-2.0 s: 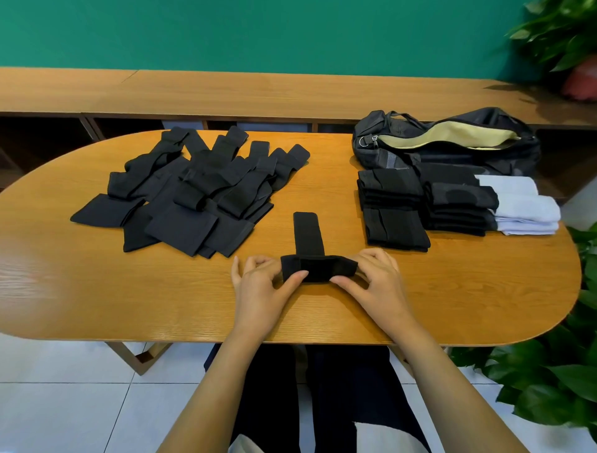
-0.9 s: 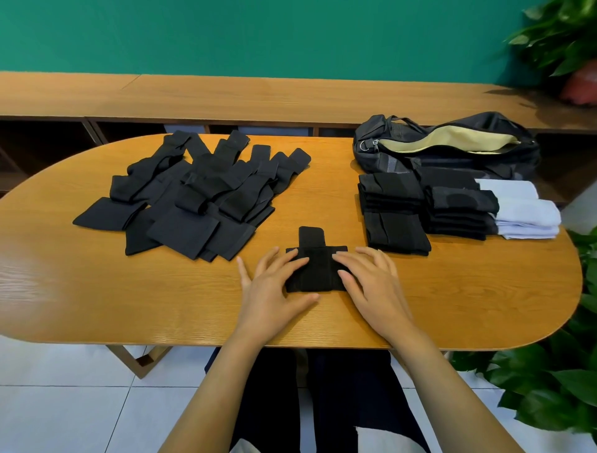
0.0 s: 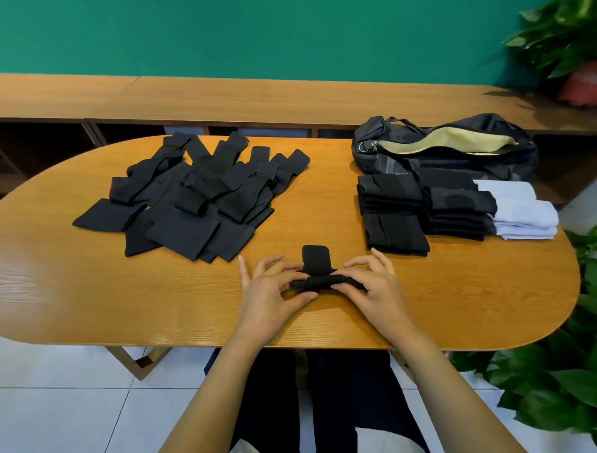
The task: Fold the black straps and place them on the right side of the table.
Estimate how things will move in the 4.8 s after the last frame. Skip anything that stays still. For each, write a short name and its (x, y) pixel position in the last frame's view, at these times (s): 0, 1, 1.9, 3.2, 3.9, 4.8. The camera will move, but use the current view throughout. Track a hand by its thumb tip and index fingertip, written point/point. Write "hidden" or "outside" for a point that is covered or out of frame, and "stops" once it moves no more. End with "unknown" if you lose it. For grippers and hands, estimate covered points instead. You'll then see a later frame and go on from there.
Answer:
black strap with wide cuff: (323, 280) (322, 275) (313, 252) (395, 224) stops
black strap with wide cuff: (184, 233) (184, 233) (184, 233) (180, 227) (273, 264) (336, 288)
black strap with wide cuff: (230, 239) (230, 239) (230, 239) (230, 239) (230, 239) (261, 240)
left hand: (316, 288)/(311, 272) (307, 274)/(291, 248) (307, 270)/(292, 248) (214, 263)/(204, 246) (291, 287)/(298, 275) (230, 244)/(207, 216)
right hand: (336, 279)/(330, 269) (340, 270)/(352, 245) (312, 290)/(314, 271) (283, 258)/(291, 243) (296, 257)/(301, 244) (281, 251)/(278, 234)

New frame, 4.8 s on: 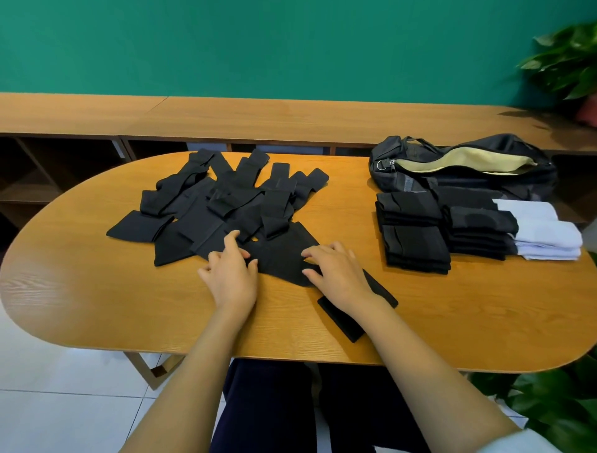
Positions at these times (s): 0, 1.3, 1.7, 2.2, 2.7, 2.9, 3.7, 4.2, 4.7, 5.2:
black strap with wide cuff: (357, 304) (355, 304) (337, 299) (341, 294) (342, 300) (344, 299) (342, 285) (339, 288) stops
left hand: (254, 257)/(233, 230) (329, 289)/(320, 272) (313, 295)/(323, 281) (334, 305)/(333, 294) (343, 316)/(333, 299) (336, 300)/(326, 298) (324, 294)/(319, 296) (319, 291)/(307, 265) (342, 315)/(332, 286) (335, 302)/(332, 295)
right hand: (303, 265)/(300, 248) (347, 245)/(342, 225) (356, 293)/(350, 287) (350, 312)/(348, 299) (362, 299)/(354, 293) (359, 300)/(354, 290) (364, 295)/(365, 290) (361, 297)/(368, 282) (368, 292)/(358, 281) (348, 313)/(345, 293)

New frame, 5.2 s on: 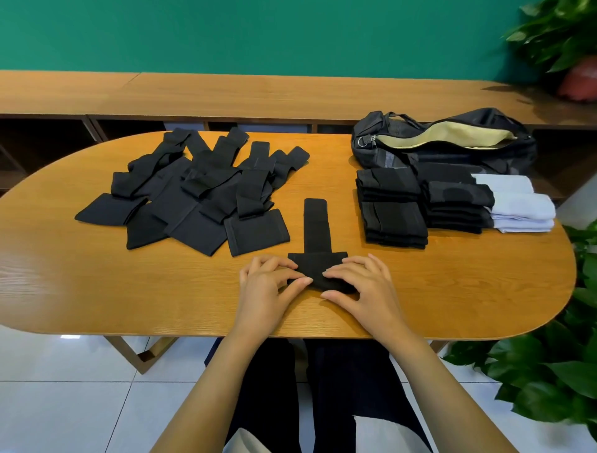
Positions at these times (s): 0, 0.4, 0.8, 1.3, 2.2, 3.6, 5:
left hand: (310, 278)/(309, 272) (321, 290)/(312, 272) (314, 277)/(306, 273) (311, 279)/(305, 272) (299, 268)/(285, 242) (324, 292)/(314, 268) (311, 282)/(304, 254)
right hand: (324, 289)/(322, 270) (334, 276)/(326, 271) (328, 281)/(330, 265) (327, 281)/(335, 269) (343, 269)/(350, 270) (332, 280)/(326, 270) (339, 266)/(338, 251)

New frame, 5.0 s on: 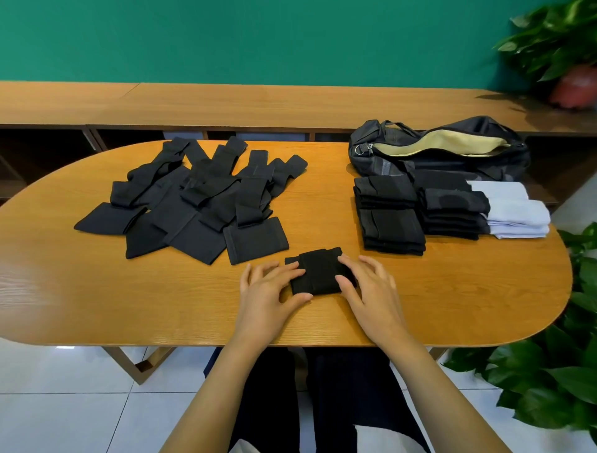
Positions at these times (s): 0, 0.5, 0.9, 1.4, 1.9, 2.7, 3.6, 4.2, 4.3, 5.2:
black strap with wide cuff: (319, 271) (308, 249) (393, 214) (391, 221) stops
black strap with wide cuff: (256, 240) (256, 240) (256, 240) (256, 240) (256, 240) (314, 265) (320, 274) (342, 289) (335, 284) (321, 273)
left hand: (310, 290)/(303, 262) (291, 265)/(273, 240) (292, 268)/(277, 243) (291, 267)/(280, 246) (266, 260)/(264, 244) (259, 265)/(254, 252) (253, 214)/(250, 202) (251, 213)/(246, 199) (259, 218)/(253, 199) (306, 282)/(313, 276)
right hand: (338, 274)/(337, 258) (317, 288)/(321, 265) (396, 244)/(398, 229) (397, 246)/(391, 236) (300, 264)/(296, 243) (327, 270)/(327, 272) (297, 254)/(306, 232) (319, 269)/(333, 240) (311, 262)/(327, 232) (325, 298)/(326, 276)

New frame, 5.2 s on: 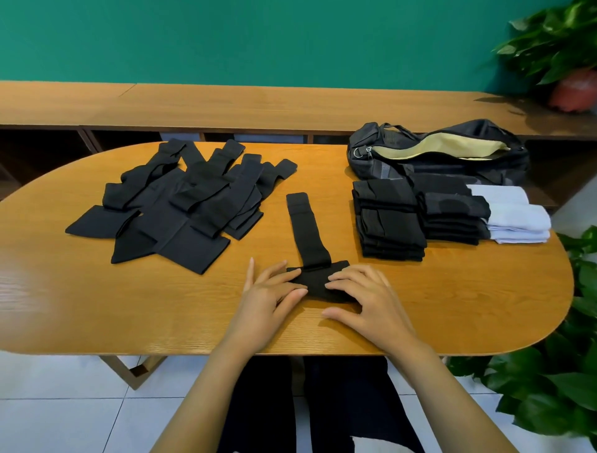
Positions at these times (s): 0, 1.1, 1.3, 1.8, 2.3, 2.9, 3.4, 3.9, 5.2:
black strap with wide cuff: (319, 280) (312, 274) (309, 269) (309, 276) (307, 275) (310, 284) (311, 286) (308, 278) (309, 279)
left hand: (303, 289)/(310, 282) (290, 283)/(287, 281) (288, 280)/(281, 278) (294, 284)/(288, 261) (299, 282)/(298, 269) (308, 295)/(300, 278) (307, 290)/(296, 288) (293, 278)/(293, 274) (309, 297)/(301, 264)
right hand: (323, 305)/(323, 282) (331, 279)/(334, 279) (335, 278)/(338, 280) (334, 278)/(338, 259) (318, 289)/(318, 272) (328, 284)/(322, 276) (325, 281)/(327, 276) (323, 283)/(331, 278) (329, 279)/(321, 265)

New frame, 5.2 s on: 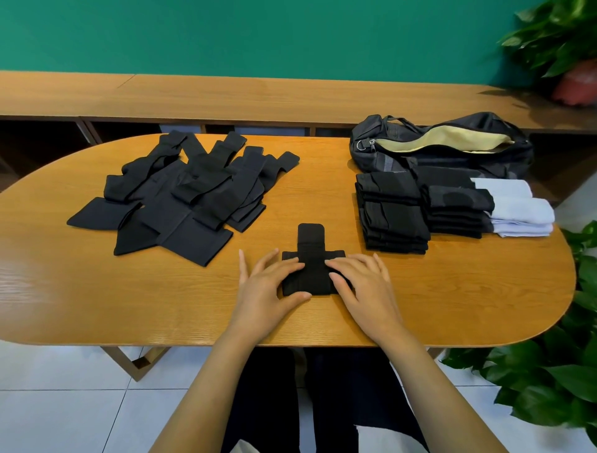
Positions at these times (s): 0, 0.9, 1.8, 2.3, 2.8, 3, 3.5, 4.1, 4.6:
black strap with wide cuff: (313, 271) (315, 267) (310, 259) (321, 218) (395, 211) stops
black strap with wide cuff: (198, 240) (198, 240) (198, 240) (198, 240) (198, 240) (198, 240) (198, 240) (194, 236) (279, 258)
left hand: (313, 289)/(305, 257) (294, 272)/(289, 261) (300, 274)/(294, 256) (286, 258)/(273, 237) (282, 258)/(275, 240) (282, 258)/(276, 241) (280, 258)/(277, 242) (226, 250)/(215, 234) (285, 267)/(291, 254)
right hand: (333, 271)/(325, 257) (334, 274)/(336, 262) (329, 271)/(326, 261) (323, 258)/(330, 231) (381, 241)/(398, 228) (377, 243)/(393, 227) (354, 243)/(365, 214) (288, 260)/(288, 235) (299, 263)/(289, 248)

